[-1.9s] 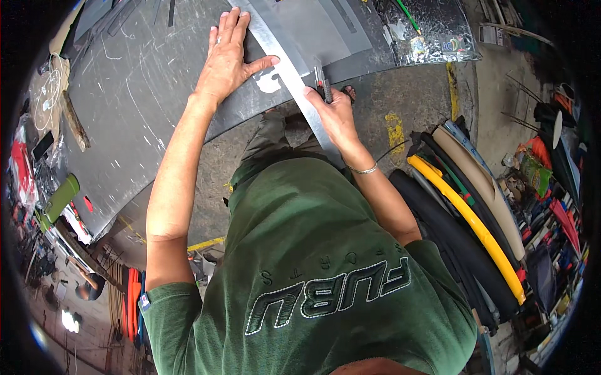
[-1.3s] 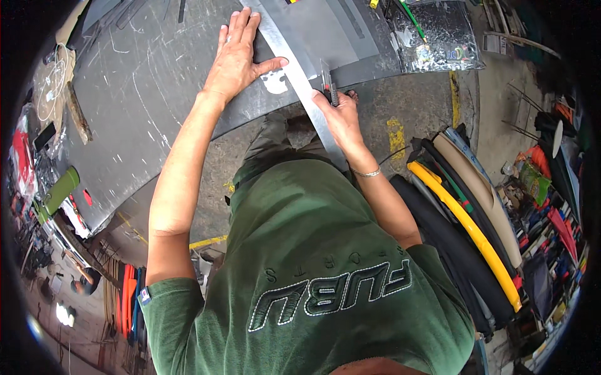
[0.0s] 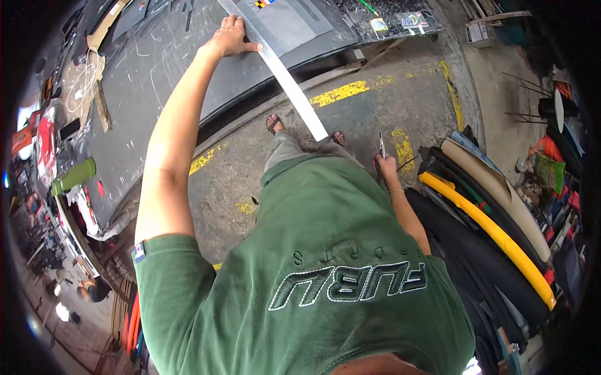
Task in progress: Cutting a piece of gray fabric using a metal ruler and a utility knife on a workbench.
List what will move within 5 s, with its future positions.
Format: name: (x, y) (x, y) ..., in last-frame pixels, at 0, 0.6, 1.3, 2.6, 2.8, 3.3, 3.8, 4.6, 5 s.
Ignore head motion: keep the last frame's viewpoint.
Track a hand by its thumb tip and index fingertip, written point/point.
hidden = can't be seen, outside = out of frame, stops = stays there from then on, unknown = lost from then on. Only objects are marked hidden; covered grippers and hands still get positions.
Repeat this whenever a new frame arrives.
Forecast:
long metal ruler: (267, 54) (258, 54) (265, 59) (272, 63) (273, 64) (275, 63) stops
utility knife: (382, 149) (392, 161) (338, 82) (256, 25) (255, 24) (260, 29) (272, 44) (284, 58) (281, 57)
right hand: (375, 152)/(377, 160) (387, 165)/(391, 171) (343, 92)/(346, 74) (264, 31)/(259, 16) (265, 29)/(259, 13) (268, 33)/(263, 18) (285, 55)/(274, 37) (294, 67)/(287, 49) (293, 67)/(283, 49)

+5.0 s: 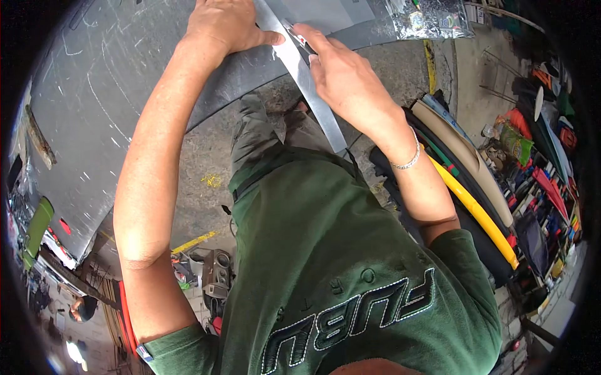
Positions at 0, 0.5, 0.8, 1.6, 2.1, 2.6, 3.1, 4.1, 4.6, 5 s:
long metal ruler: (290, 50) (294, 50) (293, 50) (289, 50) (289, 51) (290, 51) (288, 50) (272, 17) (286, 4) outside
utility knife: (302, 41) (342, 53) (401, 15) (287, 16) (284, 16) (285, 20) (279, 15) (357, 75) (364, 94) (426, 123)
gray fabric piece with flag patch: (324, 9) (324, 9) (324, 9) (324, 9) (324, 9) (324, 9) (324, 9) (324, 9) outside outside
right hand: (320, 61)/(305, 30) (336, 61)/(324, 30) (419, 23)/(385, 12) outside outside outside outside (347, 76)/(351, 77) (351, 88)/(363, 93) (419, 111)/(422, 121)

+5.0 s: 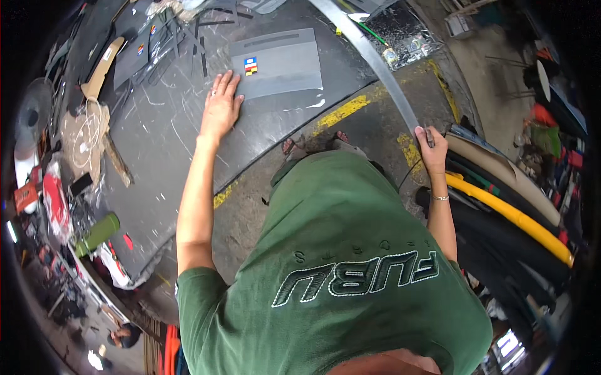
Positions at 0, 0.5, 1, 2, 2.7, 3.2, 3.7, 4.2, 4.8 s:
long metal ruler: (364, 47) (358, 45) (321, 77) (287, 98) stops
utility knife: (429, 137) (420, 124) (378, 148) (344, 142) (325, 142) (328, 142) (328, 135) stops
gray fabric piece with flag patch: (277, 64) (292, 54) (292, 61) (297, 61) stops
left hand: (247, 97)/(243, 79) (273, 99)/(254, 84) (287, 108)/(265, 82) (277, 89)/(258, 66) (269, 89)/(256, 67) (271, 93)/(257, 70) (276, 93)/(256, 68) stops
right hand: (420, 128)/(427, 137) (407, 117)/(410, 125) (363, 140)/(370, 150) (330, 140)/(337, 144) (316, 140)/(322, 135) (316, 139)/(323, 137) (316, 134)/(321, 135) stops

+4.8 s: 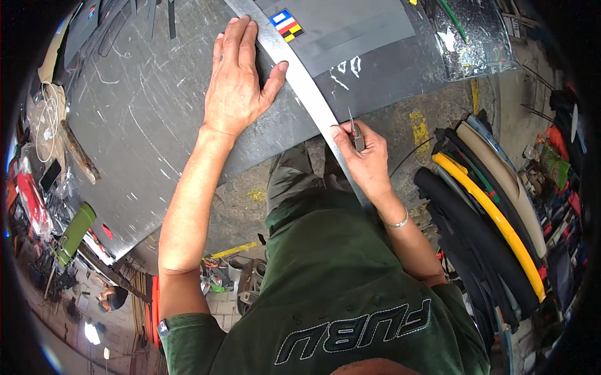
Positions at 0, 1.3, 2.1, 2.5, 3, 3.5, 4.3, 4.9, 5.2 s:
long metal ruler: (297, 75) (298, 77) (301, 92) (309, 83) (306, 83) (305, 81) (311, 81) (296, 70) (298, 72)
utility knife: (357, 135) hidden (352, 127) (359, 126) (357, 125) (358, 125) (421, 155) (368, 120) (348, 106)
left hand: (288, 65)/(257, 24) (289, 63)/(259, 22) (307, 103)/(251, 21) (311, 90)/(256, 22) (298, 72)/(258, 20) unknown

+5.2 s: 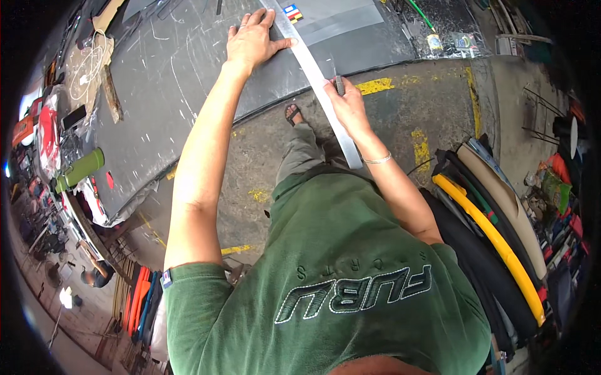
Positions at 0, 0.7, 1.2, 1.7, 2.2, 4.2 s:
long metal ruler: (302, 53) (306, 58) (306, 59) (307, 60) (306, 61) (311, 64)
utility knife: (339, 83) (343, 84) (343, 84) (345, 85) (345, 80) (317, 56)
left hand: (297, 42)/(276, 9) (290, 45)/(272, 11) (291, 44)/(273, 11) (291, 44)/(274, 11) (299, 49)/(299, 40) (299, 60)/(303, 47)
right hand: (328, 82)/(331, 84) (327, 84)/(331, 88) (327, 85)/(330, 89) (328, 84)/(331, 90) (342, 87)/(351, 67) (328, 71)/(329, 49)

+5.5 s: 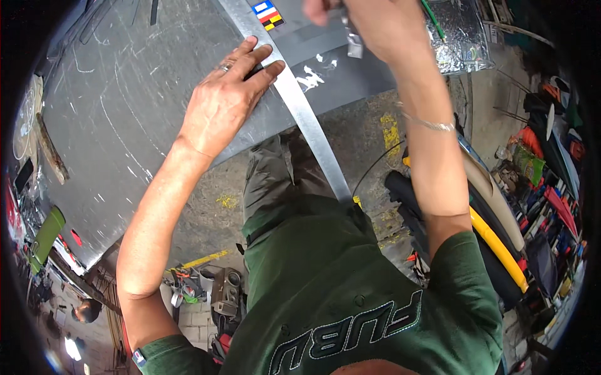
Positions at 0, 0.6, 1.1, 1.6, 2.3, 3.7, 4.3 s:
long metal ruler: (287, 84) (293, 88) (294, 88) (286, 90) (289, 91) (286, 60) (285, 54)
utility knife: (353, 37) (281, 41) (282, 44) (271, 49) (283, 49) (390, 137) (369, 143)
gray fabric piece with flag patch: (299, 23) (299, 23) (299, 23) (299, 23) (299, 23) (321, 1) outside
left hand: (266, 83)/(281, 66) (267, 84)/(281, 67) (272, 83)/(286, 66) (284, 72)/(293, 57) (276, 84)/(275, 72) (344, 1)/outside outside
right hand: outside outside outside outside outside (374, 149)/(369, 140) (366, 154)/(375, 144)

